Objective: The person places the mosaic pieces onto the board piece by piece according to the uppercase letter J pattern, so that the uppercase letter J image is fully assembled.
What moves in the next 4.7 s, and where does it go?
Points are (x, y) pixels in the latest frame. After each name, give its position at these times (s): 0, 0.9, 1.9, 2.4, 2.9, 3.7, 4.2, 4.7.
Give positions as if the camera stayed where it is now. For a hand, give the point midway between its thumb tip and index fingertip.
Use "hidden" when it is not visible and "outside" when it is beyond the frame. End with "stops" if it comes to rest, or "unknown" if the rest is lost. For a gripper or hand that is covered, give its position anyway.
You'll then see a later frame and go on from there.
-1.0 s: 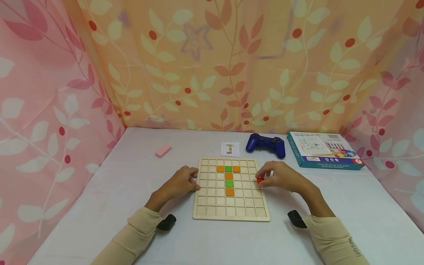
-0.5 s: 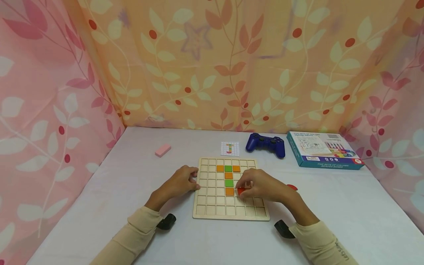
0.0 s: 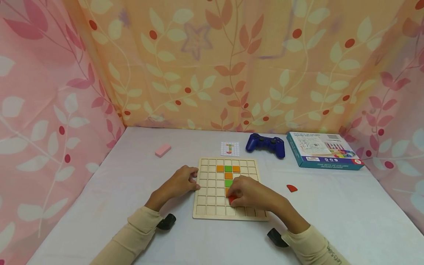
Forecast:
right hand: (228, 203) (228, 202) (231, 197) (254, 182) (272, 178) (288, 181) (291, 189) (287, 190)

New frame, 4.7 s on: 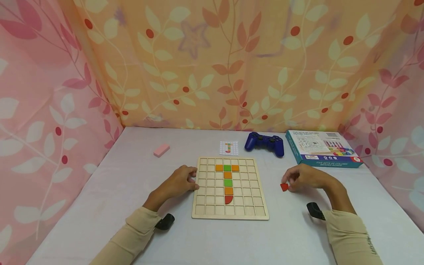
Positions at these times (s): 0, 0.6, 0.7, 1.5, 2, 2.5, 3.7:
red quarter-circle mosaic piece: (284, 187) (282, 184) (282, 184) (270, 177) (250, 182) (234, 189) (219, 198)
right hand: (286, 188) (281, 187) (281, 187) (268, 180) (247, 184) (232, 193) (216, 202)

